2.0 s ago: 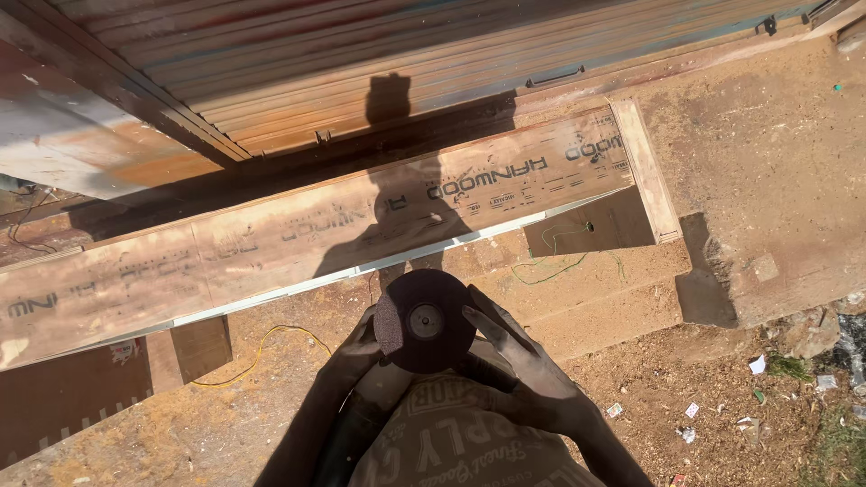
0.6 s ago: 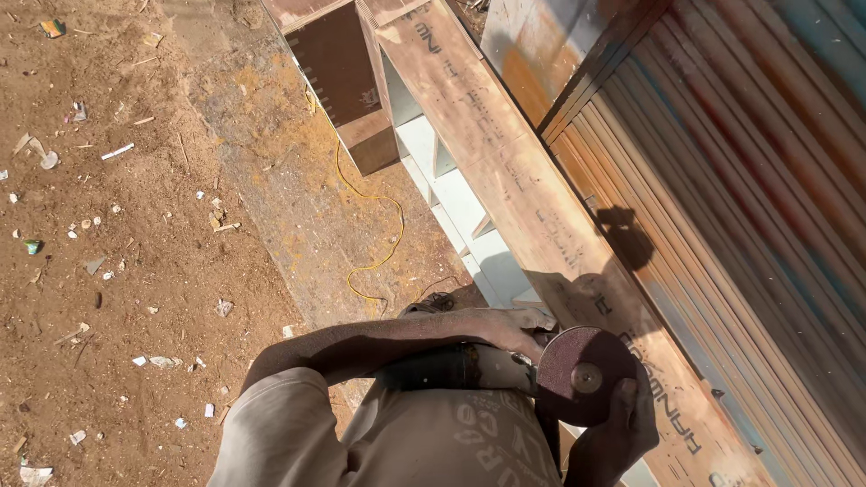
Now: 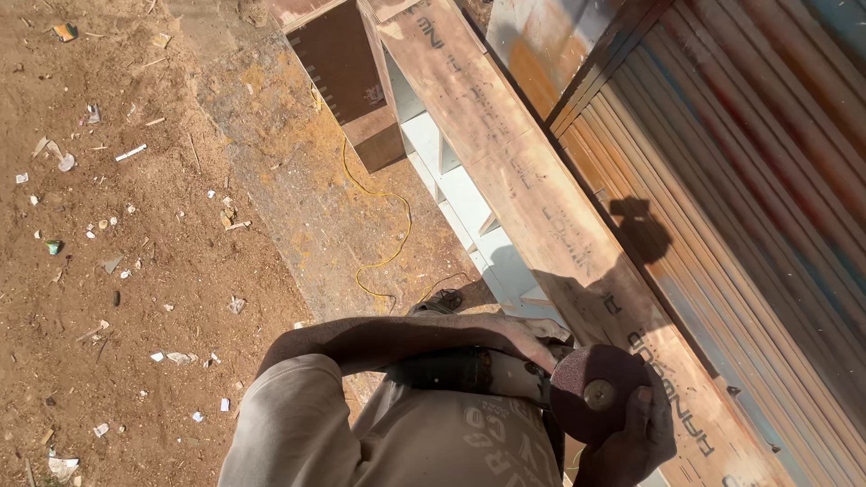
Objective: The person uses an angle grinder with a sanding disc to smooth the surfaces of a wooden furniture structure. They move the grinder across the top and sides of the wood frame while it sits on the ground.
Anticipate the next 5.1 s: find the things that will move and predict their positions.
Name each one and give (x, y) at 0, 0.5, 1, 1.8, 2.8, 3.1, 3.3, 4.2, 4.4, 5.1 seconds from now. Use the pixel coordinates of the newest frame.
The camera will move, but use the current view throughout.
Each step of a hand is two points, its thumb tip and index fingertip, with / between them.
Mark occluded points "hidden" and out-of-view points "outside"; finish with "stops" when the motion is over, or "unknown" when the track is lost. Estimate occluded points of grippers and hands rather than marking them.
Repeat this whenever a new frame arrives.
angle grinder with sanding disc: (518, 377) (521, 374) (522, 377) (521, 371) (522, 365) (518, 381) (516, 378) (545, 388) (526, 370) (516, 363)
right hand: (642, 393)/(641, 373) (608, 365)/(601, 343) (590, 385)/(582, 369) (620, 369)/(613, 349) (650, 387)/(659, 368) (608, 393)/(592, 373) (654, 413)/(654, 394) (629, 436)/(679, 424) (558, 450)/(570, 381) (531, 459)/(574, 392)

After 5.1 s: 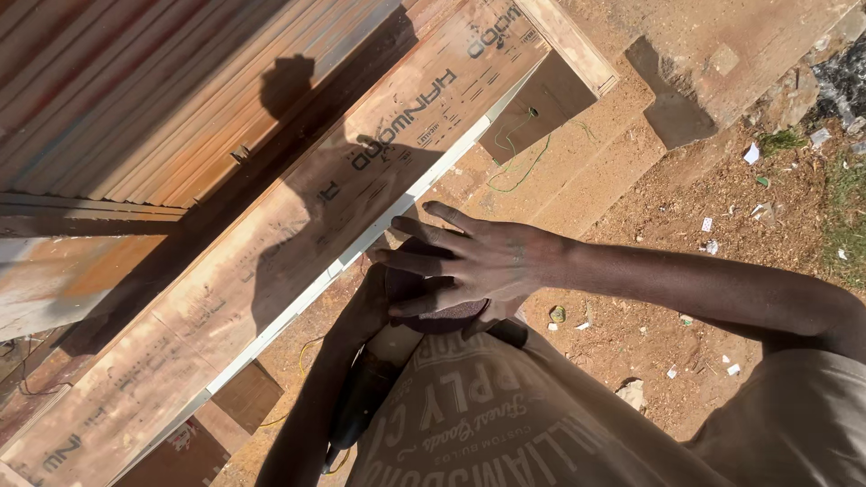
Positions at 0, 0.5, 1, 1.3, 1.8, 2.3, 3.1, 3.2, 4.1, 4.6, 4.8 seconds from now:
angle grinder with sanding disc: (395, 341) (386, 369) (394, 356) (395, 355) (409, 364) (429, 327) (431, 331) (434, 333) (421, 288) (481, 191) (486, 160)
left hand: (408, 289)/(410, 264) (398, 320)/(404, 282) (404, 301)/(401, 270) (404, 301)/(406, 287) (397, 315)/(388, 289) (436, 291)/(415, 242) (443, 296)/(431, 236) (441, 297)/(434, 240) (424, 239)/(431, 235) (474, 149)/(491, 140) (465, 225)/(460, 170)
right hand: (476, 342)/(397, 322) (386, 322)/(360, 291) (451, 336)/(383, 322) (416, 339)/(378, 285) (444, 332)/(390, 325) (496, 301)/(434, 293) (469, 306)/(419, 294) (463, 278)/(422, 292) (560, 167)/(548, 164) (449, 237)/(449, 216) (447, 215)/(468, 195)

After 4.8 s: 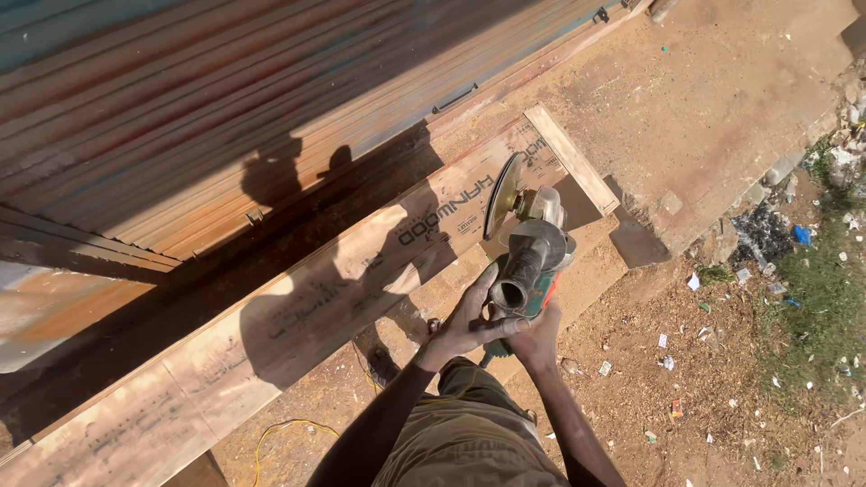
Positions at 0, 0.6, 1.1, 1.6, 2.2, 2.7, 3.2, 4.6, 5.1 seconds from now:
angle grinder with sanding disc: (532, 257) (450, 271) (485, 234) (500, 199) (549, 262) (522, 208) (536, 207) (577, 293) (505, 218)
left hand: (522, 321)/(506, 264) (476, 309)/(473, 301) (506, 251)/(499, 252) (514, 217)/(492, 213) (564, 281)/(548, 277) (533, 230)/(525, 239) (548, 227)/(528, 227) (593, 311)/(586, 306) (517, 240)/(508, 238)
right hand: (495, 306)/(512, 286) (480, 313)/(449, 319) (495, 278)/(477, 289) (513, 227)/(495, 244) (551, 301)/(528, 307) (532, 234)/(512, 247) (547, 233)/(523, 251) (578, 331)/(550, 343) (517, 249)/(497, 263)

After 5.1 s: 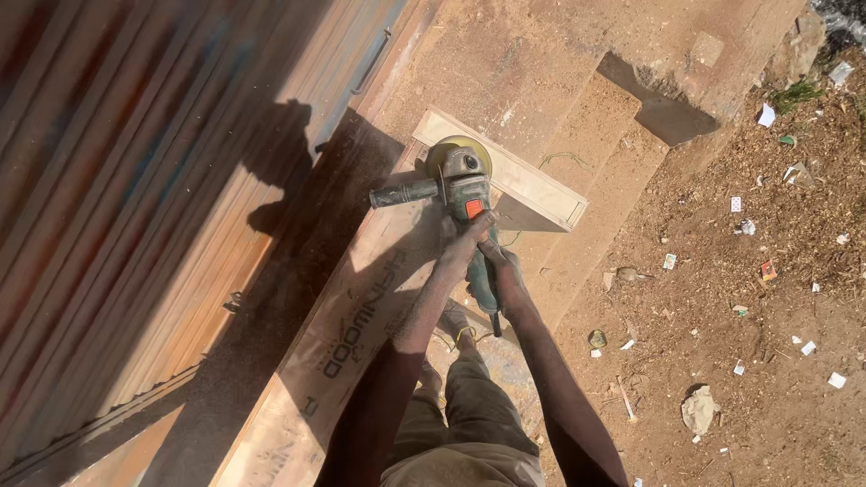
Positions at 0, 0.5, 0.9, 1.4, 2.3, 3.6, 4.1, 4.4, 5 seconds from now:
angle grinder with sanding disc: (468, 198) (441, 180) (468, 210) (511, 242) (422, 183) (439, 176) (534, 243) (569, 271) (502, 234)
left hand: (491, 217)/(482, 211) (465, 197)/(456, 193) (492, 230)/(487, 233) (532, 262)/(523, 254) (450, 197)/(445, 199) (465, 190)/(451, 188) (555, 268)/(539, 259) (591, 299)/(582, 295) (522, 254)/(516, 250)
right hand: (488, 241)/(472, 257) (459, 214)/(447, 239) (486, 250)/(469, 272) (524, 280)/(500, 293) (446, 218)/(439, 242) (463, 215)/(452, 236) (552, 292)/(532, 305) (556, 339)/(553, 328) (516, 279)/(498, 290)

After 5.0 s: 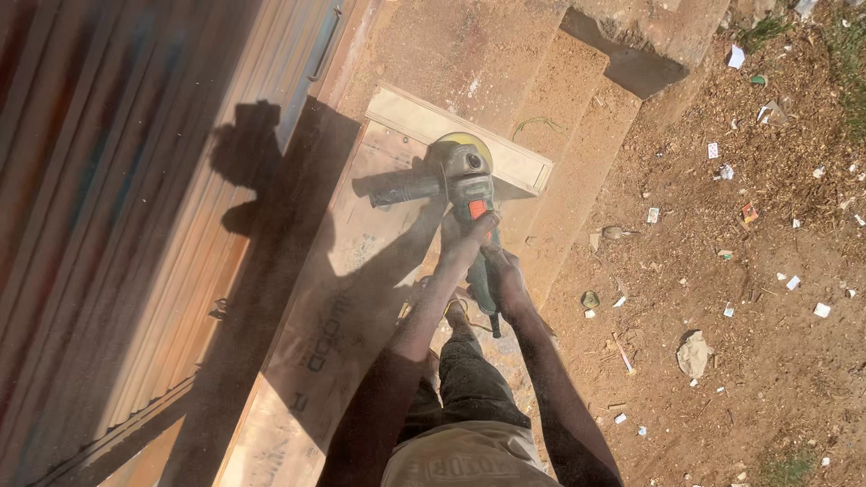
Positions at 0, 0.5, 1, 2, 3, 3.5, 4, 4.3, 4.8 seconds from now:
angle grinder with sanding disc: (472, 198) (454, 198) (428, 193) (441, 176) (508, 212) (398, 124) (436, 160) (474, 170) (559, 215)
left hand: (494, 217)/(489, 214) (480, 219)/(476, 221) (455, 207)/(450, 206) (468, 195)/(462, 192) (530, 238)/(523, 234) (426, 142)/(425, 145) (466, 174)/(463, 174) (500, 189)/(492, 183) (579, 244)/(567, 238)
right hand: (491, 244)/(474, 258) (478, 238)/(463, 255) (456, 234)/(448, 252) (465, 218)/(452, 239) (527, 260)/(501, 281) (424, 164)/(420, 193) (461, 197)/(451, 222) (497, 214)/(478, 231) (574, 268)/(548, 271)

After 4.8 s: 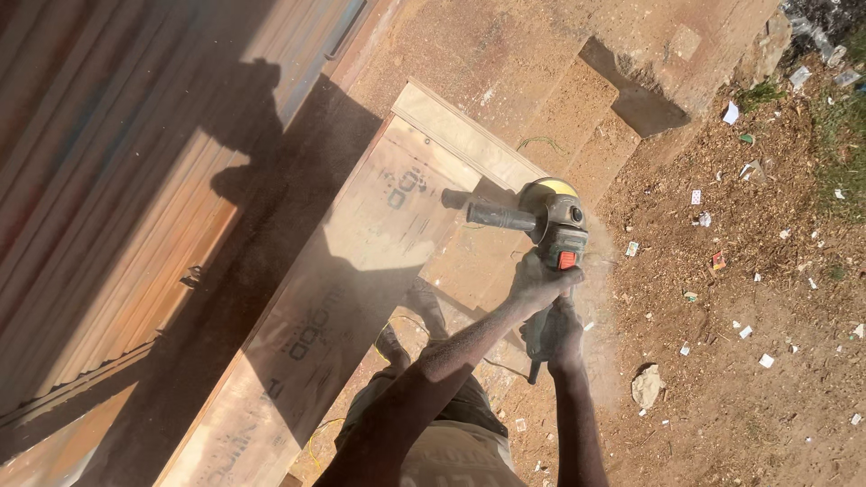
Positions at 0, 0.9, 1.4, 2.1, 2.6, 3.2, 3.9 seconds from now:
angle grinder with sanding disc: (562, 245) (432, 161) (398, 230) (416, 166) (371, 290) (405, 210) (407, 227)
left hand: (579, 278)/(567, 269) (460, 181)/(452, 181) (430, 241)/(428, 237) (447, 174)/(440, 174) (396, 286)/(390, 282) (434, 210)/(440, 213) (439, 225)/(440, 229)
right hand: (569, 299)/(541, 297) (454, 205)/(440, 227) (430, 260)/(427, 279) (449, 200)/(439, 223) (408, 300)/(418, 319) (445, 235)/(453, 254) (445, 247)/(445, 267)

